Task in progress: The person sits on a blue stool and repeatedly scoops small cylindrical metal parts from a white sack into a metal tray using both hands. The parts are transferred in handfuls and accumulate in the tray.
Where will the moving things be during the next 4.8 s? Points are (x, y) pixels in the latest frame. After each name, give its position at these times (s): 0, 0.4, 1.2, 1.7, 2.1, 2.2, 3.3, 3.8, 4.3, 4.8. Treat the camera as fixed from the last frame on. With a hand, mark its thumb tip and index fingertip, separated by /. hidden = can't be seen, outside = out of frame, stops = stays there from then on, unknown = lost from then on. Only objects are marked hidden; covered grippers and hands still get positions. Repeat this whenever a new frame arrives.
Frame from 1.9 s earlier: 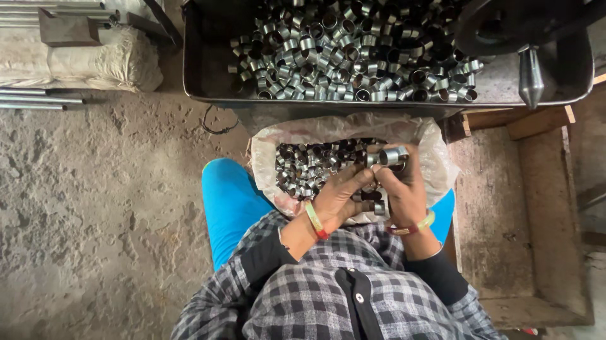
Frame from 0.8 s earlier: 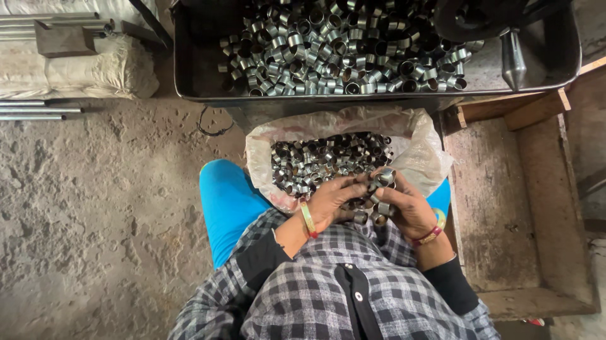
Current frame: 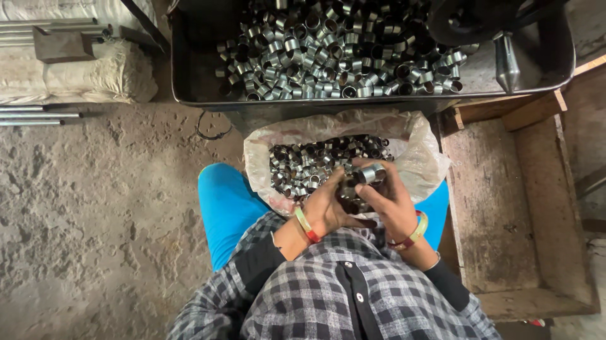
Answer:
handful of metal rings: (367, 176) (382, 183) (411, 175) (401, 179) (398, 176) (392, 174) (384, 180) (381, 187) (382, 199) (382, 173)
handful of metal rings: hidden hidden hidden (271, 27) (255, 42) (282, 65) (317, 164) hidden hidden hidden
handful of metal rings: hidden hidden hidden hidden hidden hidden hidden (230, 54) (219, 62) (313, 155)
left hand: (338, 168)/(361, 178) (349, 189)/(359, 183) (345, 174)/(337, 158) (286, 58)/(287, 32) (257, 41)/(248, 19) (271, 64)/(271, 44) (329, 164)/(324, 145) (244, 81)/(254, 55) (222, 53)/(224, 39) (302, 146)/(317, 131)
right hand: (364, 189)/(367, 165) (380, 199)/(377, 172) (407, 190)/(400, 162) (414, 179)/(399, 164) (408, 171)/(393, 159) (404, 170)/(388, 159) (396, 170)/(377, 167) (391, 174)/(373, 173) (388, 181)/(372, 179) (390, 171)/(380, 155)

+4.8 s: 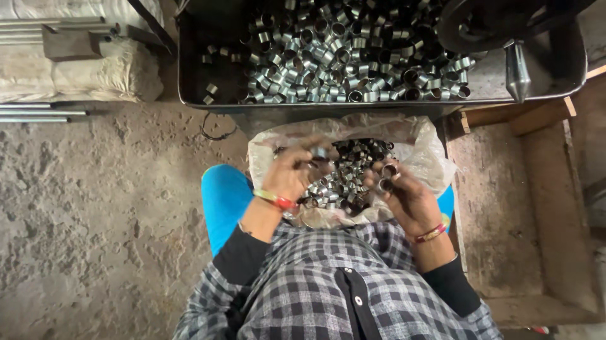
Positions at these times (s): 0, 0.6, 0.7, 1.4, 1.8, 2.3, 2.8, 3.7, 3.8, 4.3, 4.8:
handful of metal rings: (386, 178) (422, 159) (459, 141) hidden hidden hidden hidden hidden hidden hidden hidden
handful of metal rings: hidden hidden hidden (210, 80) (218, 79) (292, 136) (337, 173) hidden hidden hidden hidden
handful of metal rings: hidden hidden hidden (476, 67) (488, 70) (534, 63) (353, 164) (405, 181) (419, 185) (405, 200) (390, 183)
handful of metal rings: hidden hidden hidden hidden hidden hidden hidden (236, 65) (233, 68) (246, 75) (254, 75)
left hand: (307, 149)/(322, 135) (340, 175)/(343, 160) (334, 171)/(334, 154) (237, 103)/(222, 73) (235, 79)/(230, 70) (277, 112)/(299, 109) (334, 159)/(342, 152) (276, 98)/(239, 53) (274, 98)/(237, 54) (265, 78)/(246, 59) (234, 50)/(249, 54)
right hand: (395, 176)/(385, 159) (422, 157)/(421, 132) (450, 140)/(455, 124) (459, 77)/(478, 44) (503, 57)/(512, 44) (553, 58)/(535, 56) (357, 163)/(346, 145) (410, 186)/(399, 172) (422, 184)/(411, 174) (410, 178)/(392, 184) (401, 175)/(387, 171)

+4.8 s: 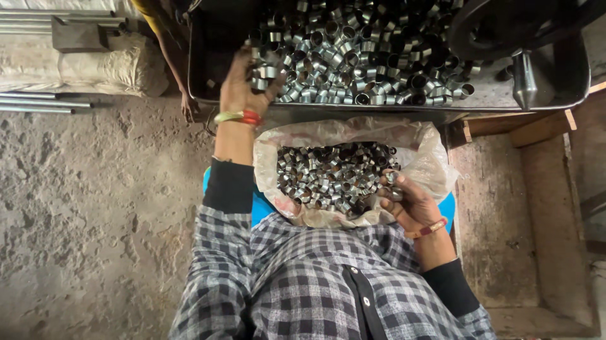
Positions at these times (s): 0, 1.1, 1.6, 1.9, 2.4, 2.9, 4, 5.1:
handful of metal rings: (392, 186) (365, 190) (372, 198) (371, 197) (359, 184) hidden hidden hidden
handful of metal rings: (263, 74) (324, 180) (336, 190) (334, 192) (321, 191) (327, 196) (341, 208) (343, 203)
handful of metal rings: hidden hidden hidden hidden hidden hidden (441, 70) (432, 132)
left hand: (246, 48)/(259, 53) (326, 171)/(333, 161) (345, 198)/(346, 178) (346, 197)/(348, 175) (316, 179)/(324, 170) (314, 179)/(328, 175) (334, 190)/(347, 191) (325, 182)/(346, 184)
right hand: (402, 178)/(389, 174) (383, 170)/(359, 172) (389, 177)/(367, 177) (387, 182)/(366, 176) (370, 169)/(360, 155) (476, 244)/(463, 236) (429, 77)/(456, 70) (437, 108)/(419, 111)

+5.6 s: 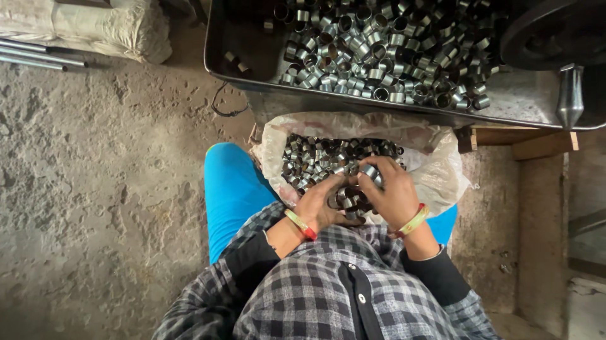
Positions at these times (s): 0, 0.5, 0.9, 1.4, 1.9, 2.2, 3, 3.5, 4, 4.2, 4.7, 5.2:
handful of metal rings: (347, 198) (337, 186) (302, 155) hidden hidden hidden hidden hidden hidden hidden hidden hidden
handful of metal rings: (369, 175) (389, 182) (391, 190) (393, 170) hidden hidden hidden hidden hidden hidden hidden hidden
handful of metal rings: hidden hidden hidden hidden (272, 47) (281, 46) (282, 46) (265, 49) (313, 87) (343, 150) (352, 188) (336, 175)
handful of metal rings: hidden hidden hidden hidden hidden (483, 84) (488, 81) (497, 80) (502, 97) (437, 127) (368, 158) (410, 178)
left hand: (338, 175)/(353, 179) (348, 187)/(343, 170) (311, 153)/(310, 139) (273, 77)/(261, 56) (306, 80)/(280, 50) (310, 90)/(283, 43) (305, 85)/(286, 31) (268, 34)/(271, 32) (307, 62)/(316, 66) (333, 114)/(351, 125) (349, 170)/(359, 166) (356, 171)/(355, 154)
right hand: (362, 176)/(365, 162) (400, 161)/(378, 162) (412, 170)/(382, 160) (401, 169)/(386, 155) (479, 106)/(496, 82) (456, 106)/(473, 76) (470, 84)/(496, 72) (488, 76)/(509, 67) (518, 75)/(516, 75) (446, 107)/(440, 99) (377, 152)/(371, 142) (422, 167)/(413, 163)

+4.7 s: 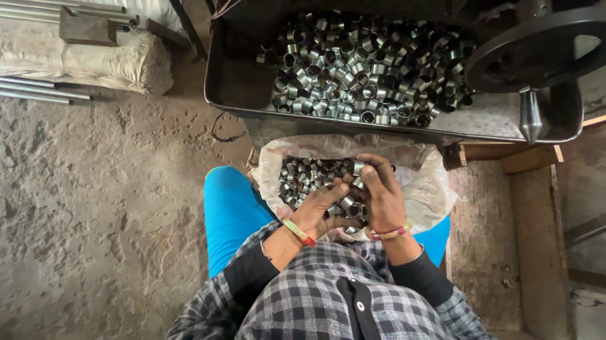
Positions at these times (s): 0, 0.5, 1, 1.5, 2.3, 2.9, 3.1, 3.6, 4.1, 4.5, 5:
handful of metal rings: (347, 203) (330, 192) hidden hidden hidden hidden hidden hidden hidden hidden hidden
handful of metal rings: (360, 174) (402, 192) (406, 211) (395, 213) (382, 207) (371, 208) (366, 212) (366, 208) (365, 211) (367, 201) hidden
handful of metal rings: hidden hidden (288, 52) (272, 67) (338, 109) (351, 197) (353, 202) (345, 207) (344, 208) (344, 210) (363, 214)
left hand: (342, 186)/(353, 182) (349, 187)/(347, 170) (327, 75)/(291, 30) (276, 64)/(275, 56) (324, 105)/(338, 92) (348, 195)/(355, 182) (351, 203)/(356, 192) (343, 215)/(349, 201) (340, 212)/(345, 202) (337, 204)/(343, 199) (361, 217)/(366, 210)
right hand: (368, 168)/(362, 159) (413, 181)/(404, 178) (417, 198)/(408, 197) (403, 198)/(390, 195) (398, 194)/(374, 182) (383, 197)/(365, 181) (372, 203)/(363, 185) (367, 213)/(362, 196) (373, 212)/(366, 198) (379, 202)/(373, 184) (385, 196)/(347, 199)

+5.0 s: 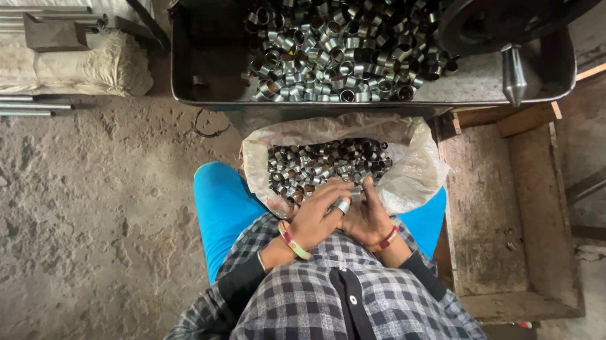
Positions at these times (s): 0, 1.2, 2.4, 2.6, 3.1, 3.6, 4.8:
handful of metal rings: (347, 200) (322, 190) (292, 183) (262, 112) hidden hidden hidden
handful of metal rings: hidden hidden hidden hidden (254, 66) (253, 70) (243, 58)
handful of metal rings: hidden hidden hidden (429, 66) (433, 64) (462, 69) (391, 158)
left hand: (343, 203)/(348, 195) (313, 192)/(312, 181) (284, 180)/(294, 179) (266, 111)/(267, 101) (289, 93)/(259, 68) (255, 57)/(252, 64) (258, 57)/(255, 52)
right hand: (368, 179)/(330, 186) (339, 196)/(336, 178) (384, 131)/(393, 118) (387, 96)/(426, 58) (398, 94)/(414, 57) (472, 45)/(463, 44) (421, 137)/(386, 134)

